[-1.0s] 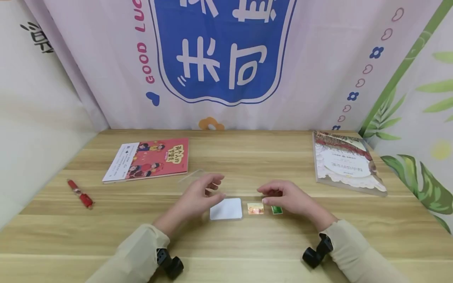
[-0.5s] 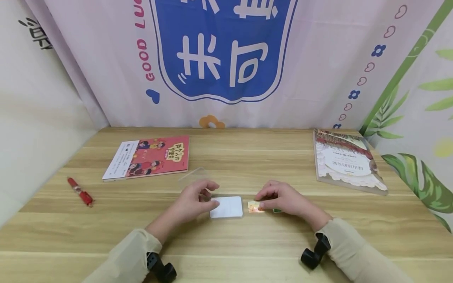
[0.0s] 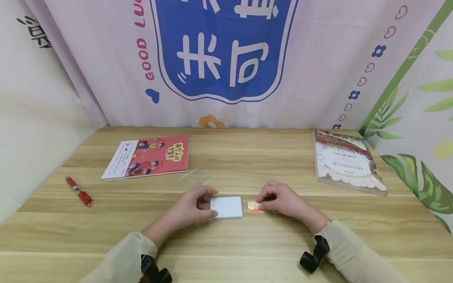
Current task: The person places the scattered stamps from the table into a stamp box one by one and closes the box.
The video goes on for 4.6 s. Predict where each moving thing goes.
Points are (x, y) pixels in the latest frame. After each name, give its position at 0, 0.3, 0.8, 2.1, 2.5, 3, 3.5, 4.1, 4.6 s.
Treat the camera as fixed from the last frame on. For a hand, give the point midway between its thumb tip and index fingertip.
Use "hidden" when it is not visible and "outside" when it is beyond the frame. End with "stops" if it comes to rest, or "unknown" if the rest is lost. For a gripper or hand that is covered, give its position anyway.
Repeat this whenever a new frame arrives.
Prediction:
orange and yellow stamp: (256, 207) (256, 207) (255, 207) (252, 201) (244, 204) (233, 207) (227, 206) (220, 207) (218, 207)
right hand: (251, 205) (251, 204) (251, 203) (249, 196) (242, 198) (230, 200) (223, 200) (217, 201) (216, 200)

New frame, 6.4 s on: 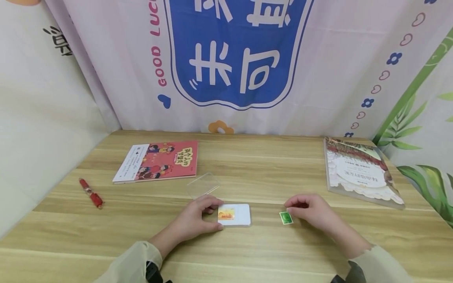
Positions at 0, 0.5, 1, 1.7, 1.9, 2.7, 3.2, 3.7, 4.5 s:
green stamp: (286, 218) (286, 218) (285, 217) (286, 217) (286, 216) (276, 212) (263, 213) (248, 211) (244, 211)
right hand: (278, 208) (279, 214) (277, 214) (278, 214) (278, 212) (270, 208) (257, 208) (242, 207) (237, 209)

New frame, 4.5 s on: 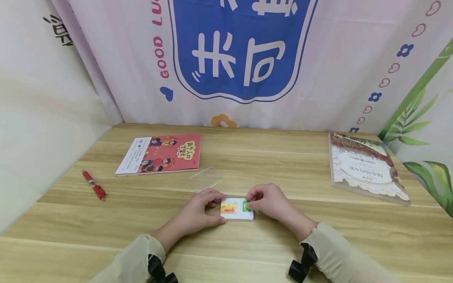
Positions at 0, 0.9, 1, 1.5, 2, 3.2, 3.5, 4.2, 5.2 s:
clear plastic box lid: (206, 179) (206, 179) (206, 179) (206, 179) (207, 179) (208, 184) (212, 183) (232, 189) (237, 210)
left hand: (221, 209) (221, 208) (221, 205) (197, 177) (194, 181) (194, 185) (196, 184) (213, 192) (222, 208)
right hand: (240, 203) (240, 199) (240, 194) (228, 171) (215, 173) (212, 182) (216, 180) (238, 191) (242, 211)

